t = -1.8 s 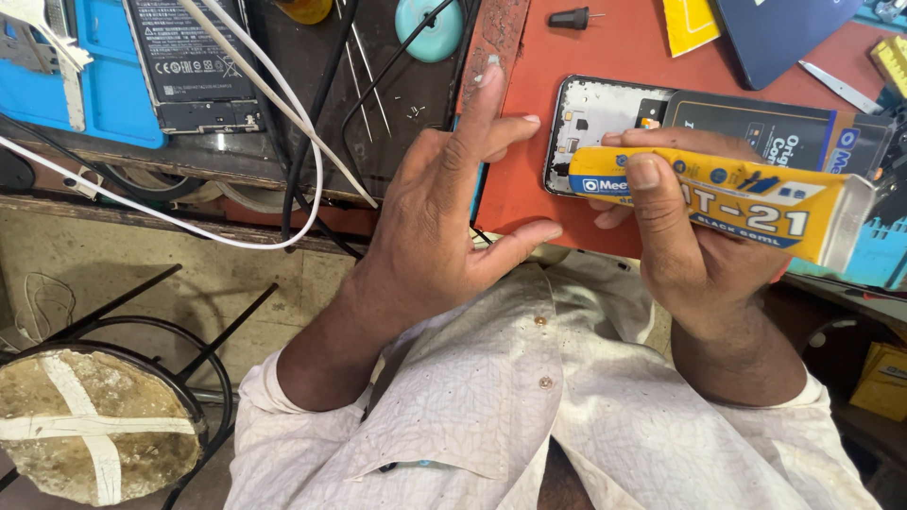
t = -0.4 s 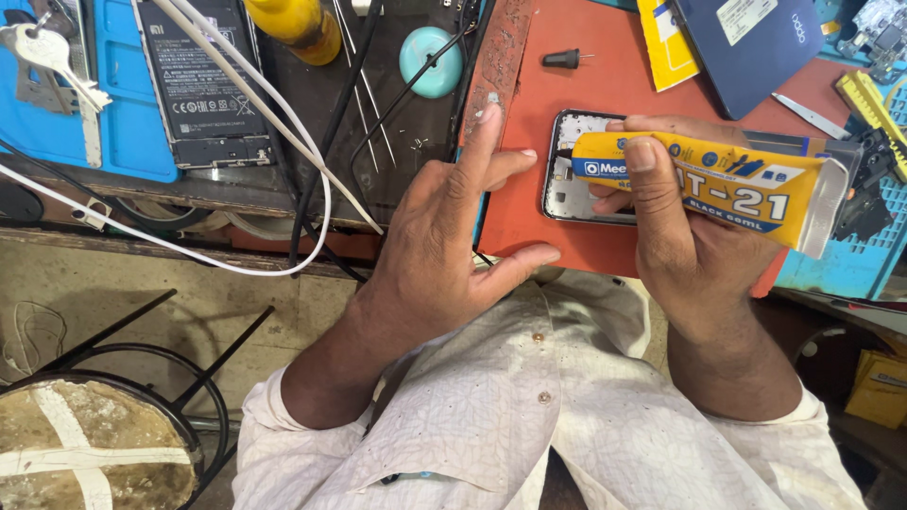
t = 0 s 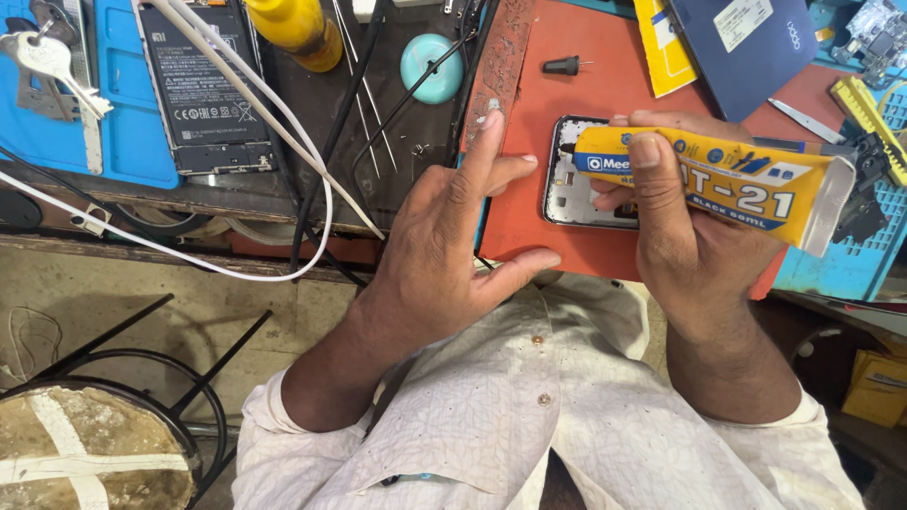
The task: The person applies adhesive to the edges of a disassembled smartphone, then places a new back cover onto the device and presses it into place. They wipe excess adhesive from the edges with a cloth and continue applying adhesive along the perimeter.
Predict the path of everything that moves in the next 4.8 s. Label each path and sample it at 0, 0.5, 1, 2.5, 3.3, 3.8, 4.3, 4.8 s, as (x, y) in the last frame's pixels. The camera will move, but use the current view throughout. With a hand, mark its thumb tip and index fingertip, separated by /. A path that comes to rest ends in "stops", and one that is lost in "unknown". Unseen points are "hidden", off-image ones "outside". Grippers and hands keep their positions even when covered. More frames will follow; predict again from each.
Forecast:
yellow T-21 adhesive tube: (711, 180) (712, 162) (718, 151) (891, 186) outside outside outside outside
Meetoo replacement screen panel: (765, 144) (765, 144) (765, 144) (765, 144) (853, 191) (800, 127) (708, 134) (708, 134)
left hand: (556, 271)/(488, 119) (555, 272)/(488, 117) (552, 271)/(485, 115) (578, 272)/(543, 125) (816, 248)/outside (844, 167)/(890, 71) (572, 212)/(584, 208) (542, 202)/(539, 193)
right hand: (650, 140)/(651, 117) (656, 124)/(655, 101) (665, 114)/(666, 90) outside/(865, 149) outside outside outside (904, 248)/(902, 227)

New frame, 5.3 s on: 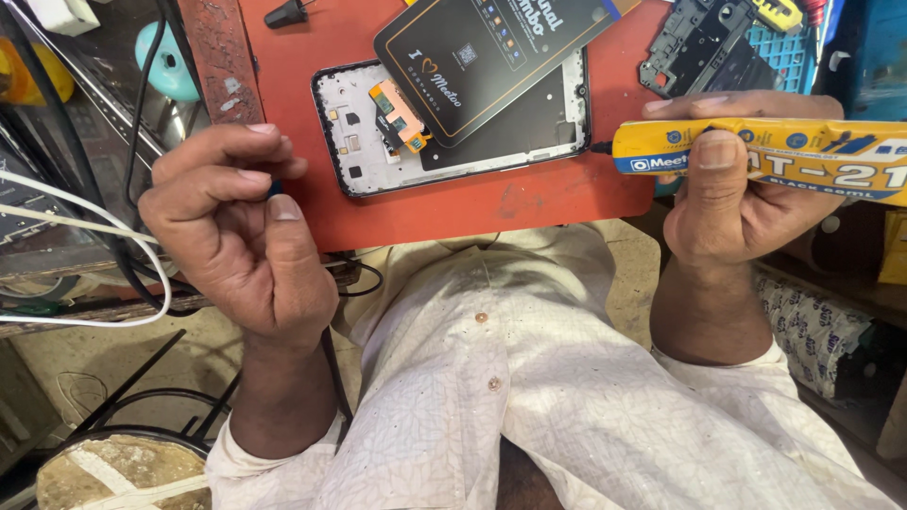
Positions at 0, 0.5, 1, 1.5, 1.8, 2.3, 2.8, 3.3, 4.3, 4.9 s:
yellow T-21 adhesive tube: (765, 153) (739, 159) (707, 165) (678, 167) (671, 169) (644, 175) (623, 173) (583, 181) (519, 189) (480, 193)
left hand: (274, 196)/(244, 185) (266, 208)/(207, 179) (259, 227)/(187, 176) (256, 231)/(183, 169) (259, 232)/(189, 170) (256, 231)/(199, 179) (256, 240)/(200, 184) (246, 246)/(184, 192) (238, 256)/(168, 193) (250, 255)/(90, 184)
right hand: (722, 136)/(737, 108) (698, 142)/(723, 114) (660, 149)/(683, 122) (634, 147)/(657, 122) (625, 147)/(644, 123) (600, 148)/(618, 126) (574, 150)/(594, 124) (539, 159)/(562, 131) (470, 168)/(490, 139) (435, 174)/(451, 142)

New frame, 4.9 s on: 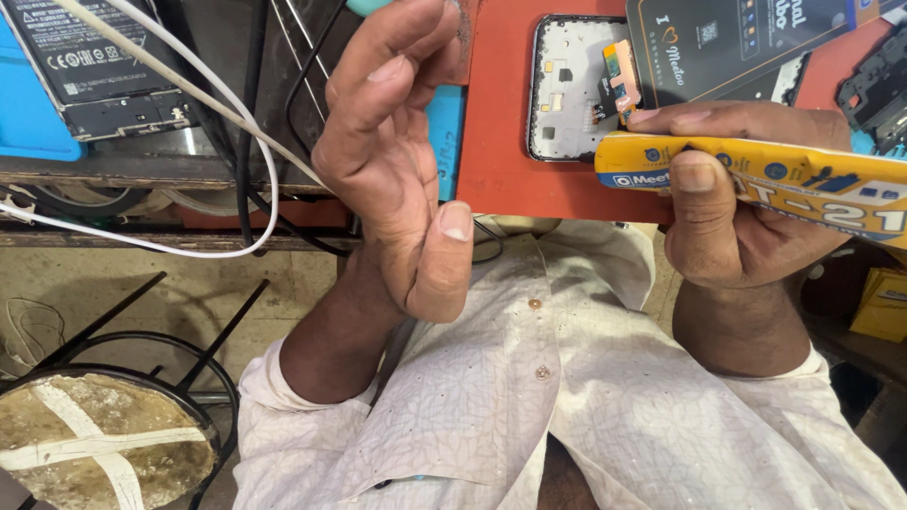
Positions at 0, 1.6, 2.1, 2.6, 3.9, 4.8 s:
yellow T-21 adhesive tube: (751, 176) outside outside outside (817, 75) (868, 79)
Meetoo replacement screen panel: (731, 28) (731, 28) outside outside (569, 111) (545, 111)
left hand: (462, 198)/(381, 79) (700, 151)/(781, 0) (891, 52)/outside outside (647, 291)/outside (655, 288)/outside
right hand: (698, 147)/(721, 117) outside outside outside (735, 51)/(771, 3) (780, 51)/(819, 24)

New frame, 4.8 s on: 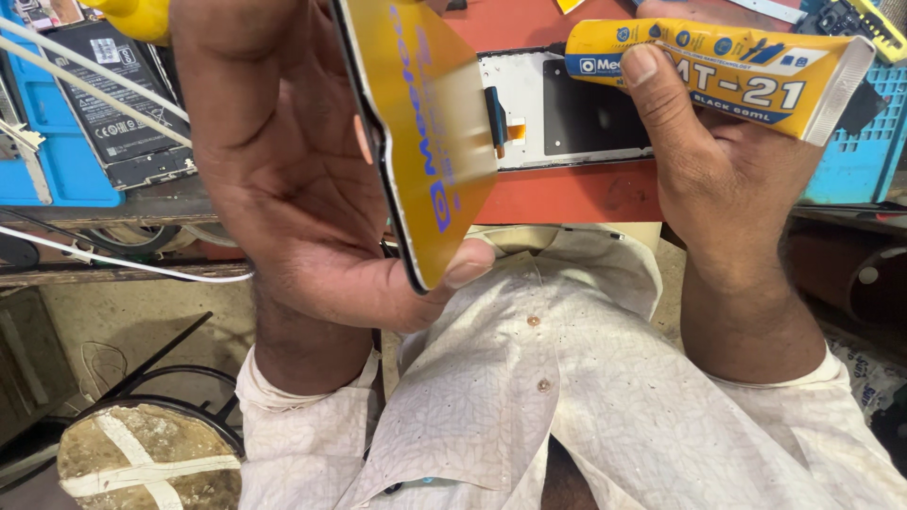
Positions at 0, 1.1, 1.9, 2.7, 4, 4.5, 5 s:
yellow T-21 adhesive tube: (716, 74) (742, 80) (767, 82) (804, 78) (865, 85) (879, 89) (885, 101)
left hand: (488, 250)/outside (492, 246)/outside (454, 215)/(391, 70) (495, 225)/(509, 225) (507, 251)/(415, 61) (520, 259)/(415, 43) (528, 269)/(404, 27)
right hand: (640, 60)/(666, 35) (671, 82)/(690, 48) (704, 76)/(718, 56) (745, 82)/(767, 55) (807, 79)/(823, 58) (825, 85)/(847, 59) (830, 92)/(851, 69)

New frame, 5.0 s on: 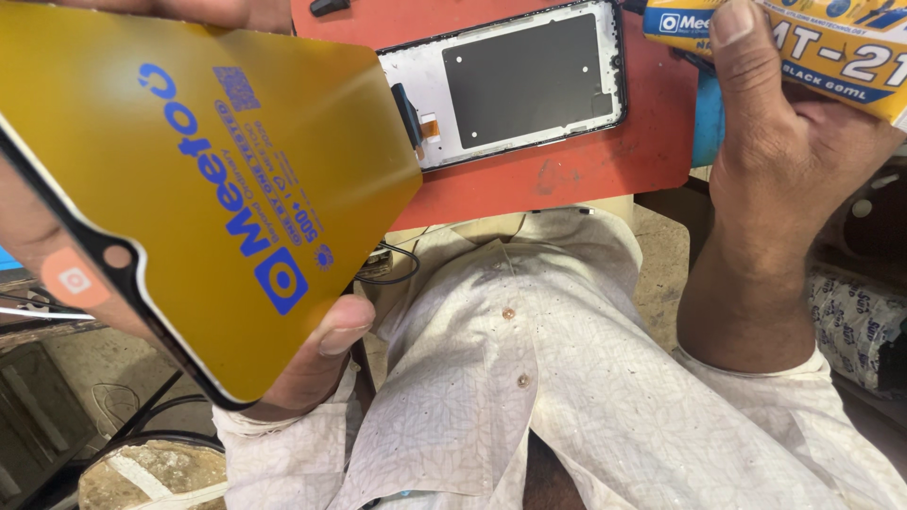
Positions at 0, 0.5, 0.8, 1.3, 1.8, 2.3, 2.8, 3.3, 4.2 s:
yellow T-21 adhesive tube: (791, 45) (787, 60) outside outside outside outside stops
Meetoo replacement screen panel: (227, 177) (232, 176) (273, 171) (680, 48) (717, 48) (638, 72) (565, 116) (496, 93) (458, 97)
left hand: (404, 291)/(181, 60) (422, 299)/(174, 36) (428, 285)/outside unknown
right hand: (737, 42)/(754, 15) (759, 80)/(772, 54) outside/(892, 50) outside outside (754, 45)/outside (602, 189)/(583, 66) (538, 181)/(488, 76) (519, 176)/(461, 83)

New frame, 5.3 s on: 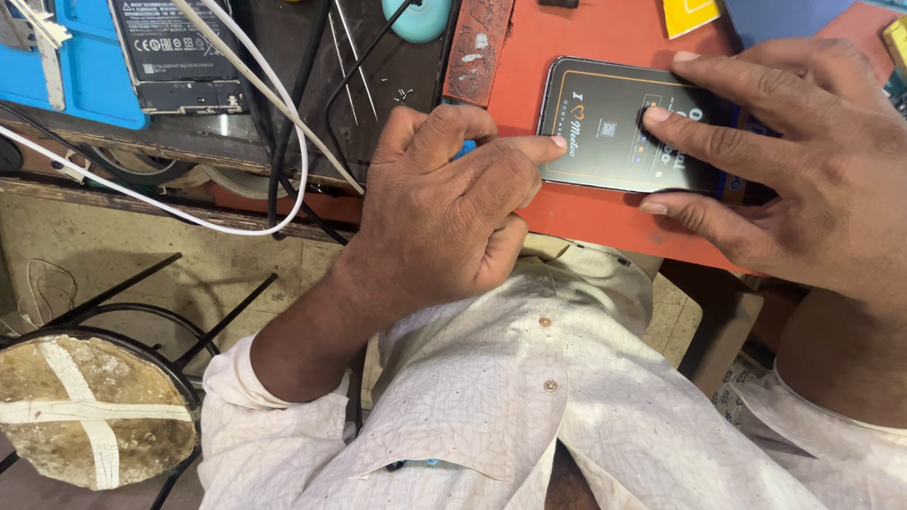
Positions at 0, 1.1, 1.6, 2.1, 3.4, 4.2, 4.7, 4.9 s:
Meetoo replacement screen panel: (659, 130) (693, 131) (711, 126) (720, 156) (843, 337) (677, 255) (672, 225) (691, 224)
smartphone body frame: (656, 133) (656, 133) (654, 129) (645, 152) (765, 307) (610, 229) (612, 200) (626, 196)
left hand: (506, 200)/(542, 166) (571, 187)/(573, 167) (668, 160)/(710, 33) (695, 187)/(686, 120) (796, 368)/(849, 326) (696, 293)/(700, 255) (676, 254)/(681, 222) (690, 260)/(694, 236)
right hand: (658, 223)/(663, 120) (707, 253)/(770, 151) (723, 261)/(777, 156) (723, 266)/(787, 170) (846, 348)/outside unknown

